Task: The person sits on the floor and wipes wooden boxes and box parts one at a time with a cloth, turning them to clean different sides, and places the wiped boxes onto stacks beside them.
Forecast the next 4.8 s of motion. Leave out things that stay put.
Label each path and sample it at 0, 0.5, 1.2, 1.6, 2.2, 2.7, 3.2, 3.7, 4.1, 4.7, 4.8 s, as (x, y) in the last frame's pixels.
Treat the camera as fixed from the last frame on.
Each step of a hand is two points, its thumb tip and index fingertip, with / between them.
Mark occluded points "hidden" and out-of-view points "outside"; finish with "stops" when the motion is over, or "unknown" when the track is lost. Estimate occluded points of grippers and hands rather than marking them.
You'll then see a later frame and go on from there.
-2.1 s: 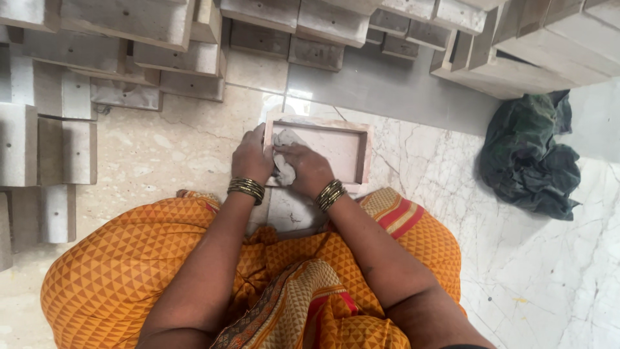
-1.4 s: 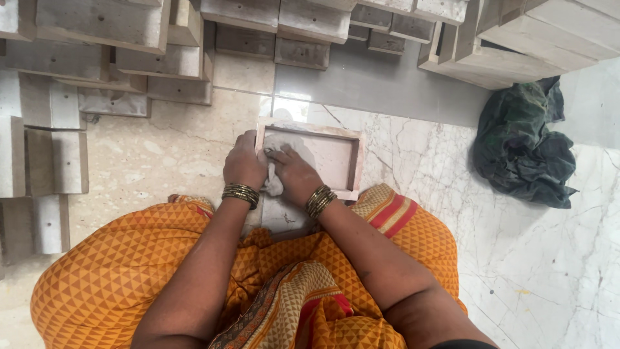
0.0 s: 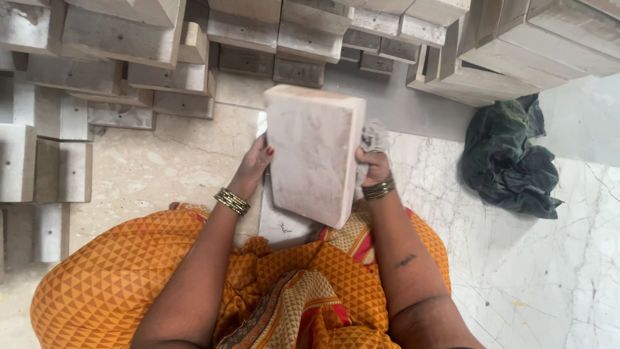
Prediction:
shallow wooden box: (312, 155) (298, 163) (286, 156) (286, 160) (285, 163) (282, 163) (286, 163) stops
light grey wiping cloth: (370, 145) (351, 150) (357, 140) (276, 172) (313, 133) (317, 166) (295, 142) (295, 149) (293, 150) (299, 142) (301, 141)
left hand: (272, 148)/(270, 130) (271, 149)/(271, 137) (269, 140)/(258, 146) (257, 144)/(252, 138) (252, 140)/(254, 153) (252, 139)/(252, 153) (253, 141)/(252, 153) (257, 143)/(253, 152) stops
right hand: (356, 154)/(346, 133) (340, 153)/(322, 140) (369, 114)/(365, 114) (273, 187)/(269, 155) (313, 150)/(316, 124) (322, 162)/(318, 145) (287, 160)/(302, 140) (294, 151)/(305, 127) (294, 165)/(289, 147) (298, 158)/(298, 141) (303, 155)/(309, 127)

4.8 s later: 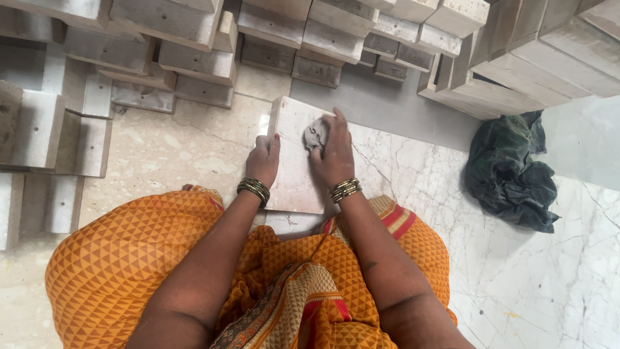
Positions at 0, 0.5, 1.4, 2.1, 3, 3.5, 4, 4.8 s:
shallow wooden box: (299, 155) (303, 152) (313, 156) (320, 152) (311, 161) (288, 184) (282, 205) (293, 200)
light grey wiping cloth: (316, 135) (352, 135) (333, 129) (362, 121) (382, 142) (315, 217) (310, 205) (334, 178)
left hand: (276, 136)/(270, 144) (297, 145)/(280, 128) (305, 171)/(298, 144) (308, 172)/(306, 136) (312, 180)/(305, 146) (284, 217)/(266, 175) (269, 222)/(250, 203) (278, 222)/(257, 202)
right hand: (317, 149)/(325, 122) (379, 129)/(361, 112) (325, 146)/(326, 120) (357, 134)/(361, 110) (389, 150)/(397, 125) (321, 228)/(321, 199) (300, 214)/(306, 190) (326, 188)/(333, 166)

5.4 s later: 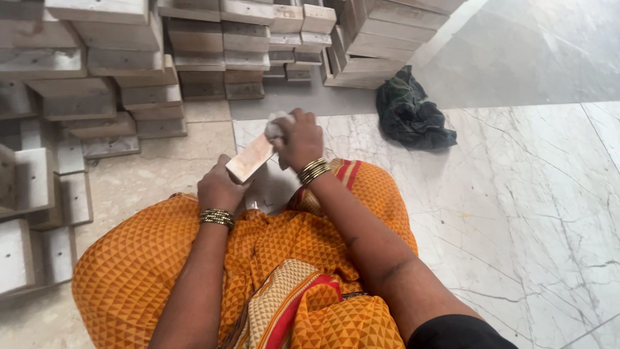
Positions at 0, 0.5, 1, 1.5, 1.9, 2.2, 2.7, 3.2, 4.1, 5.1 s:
shallow wooden box: (256, 157) (260, 155) (234, 167) (259, 159) (250, 165) (266, 162) (252, 166) (252, 162) (237, 173) (244, 169)
light grey wiping cloth: (278, 129) (288, 130) (270, 161) (298, 143) (262, 150) (299, 152) (266, 150) (282, 155) (276, 174) (325, 145)
left hand: (253, 178)/(233, 168) (256, 179)/(233, 165) (247, 182)/(234, 150) (249, 175)/(230, 148) (246, 180)/(226, 155) (246, 182)/(231, 156) (246, 183)/(232, 159) (244, 179)/(224, 145) (255, 182)/(260, 158) (260, 192)/(256, 173)
right hand: (273, 140)/(273, 126) (283, 130)/(282, 115) (268, 156)/(265, 139) (298, 137)/(296, 121) (267, 157)/(259, 139) (298, 149)/(296, 133) (265, 156)/(261, 140) (279, 170)/(275, 139) (273, 184)/(270, 161) (320, 140)/(329, 126)

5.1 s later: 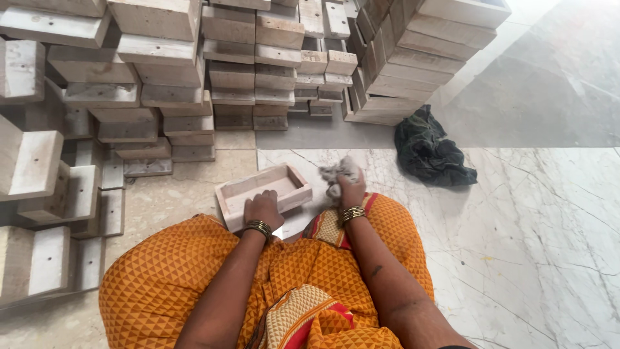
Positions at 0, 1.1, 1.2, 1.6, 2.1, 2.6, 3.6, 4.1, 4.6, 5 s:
shallow wooden box: (263, 194) (293, 187) (287, 187) (293, 189) (277, 197) (296, 184) (280, 197) (290, 195) (310, 192) (291, 176)
light grey wiping cloth: (341, 175) (324, 189) (324, 189) (335, 159) (271, 181) (256, 202) (297, 191) (315, 182) (346, 164) (363, 153)
left hand: (277, 217)/(275, 199) (284, 209)/(263, 185) (276, 210)/(255, 186) (273, 212)/(259, 187) (268, 208)/(253, 188) (275, 206)/(262, 189) (272, 207)/(261, 187) (271, 213)/(265, 189) (291, 216)/(281, 194) (296, 202)/(291, 183)
right hand: (337, 171)/(346, 158) (324, 182)/(316, 165) (324, 183)/(317, 163) (329, 164)/(336, 142) (277, 195)/(273, 168) (264, 211)/(259, 191) (304, 207)/(301, 173) (315, 197)/(316, 168) (339, 176)/(345, 149) (363, 149)/(369, 137)

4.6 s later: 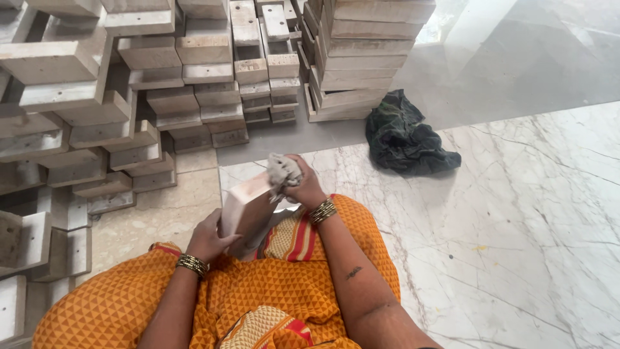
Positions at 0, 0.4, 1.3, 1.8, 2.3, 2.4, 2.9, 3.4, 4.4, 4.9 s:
shallow wooden box: (252, 208) (236, 194) (250, 183) (244, 181) (252, 181) stops
light grey wiping cloth: (284, 174) (311, 157) (264, 144) (253, 176) (232, 194) (234, 195) (243, 194) (248, 167) (251, 193) (216, 187)
left hand: (239, 235)/(227, 214) (244, 219)/(237, 201) (255, 202)/(250, 191) (234, 214)/(216, 169) (235, 217)/(219, 174) (236, 216)/(220, 173) (239, 216)/(219, 171) (239, 214)/(219, 172) (244, 215)/(219, 174) (233, 223)/(219, 181)
right hand: (276, 188)/(281, 159) (309, 154)/(317, 140) (266, 151)/(267, 132) (260, 182)/(260, 164) (234, 198)/(224, 189) (238, 201)/(227, 192) (254, 198)/(247, 183) (260, 166)/(251, 155) (257, 198)/(256, 185) (231, 193)/(219, 178)

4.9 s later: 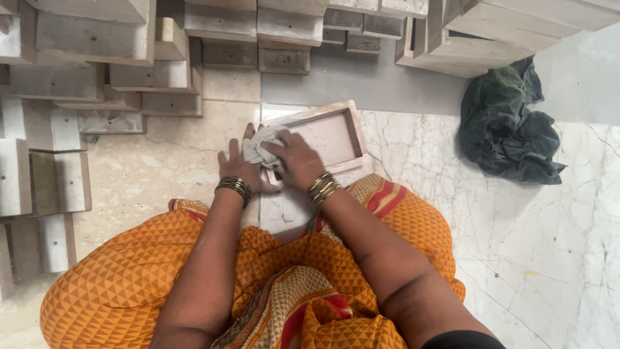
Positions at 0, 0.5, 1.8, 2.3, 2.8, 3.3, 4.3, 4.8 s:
shallow wooden box: (310, 142) (311, 145) (313, 147) (313, 162) (391, 169) (380, 182) (518, 315) (508, 299)
light grey wiping cloth: (263, 147) (322, 134) (324, 140) (342, 180) (387, 208) (376, 212) (532, 316) (492, 287)
left hand: (277, 198)/(265, 133) (280, 198)/(264, 126) (283, 199)/(267, 131) (225, 203)/(210, 169) (234, 212)/(229, 187) (235, 229)/(229, 200) (245, 226)/(245, 201) (243, 232)/(242, 207)
right hand: (282, 160)/(270, 137) (322, 149)/(326, 131) (326, 151)/(326, 136) (308, 191)/(299, 179) (422, 175)/(413, 158) (409, 178)/(398, 166) (518, 308)/(530, 307) (491, 292)/(491, 283)

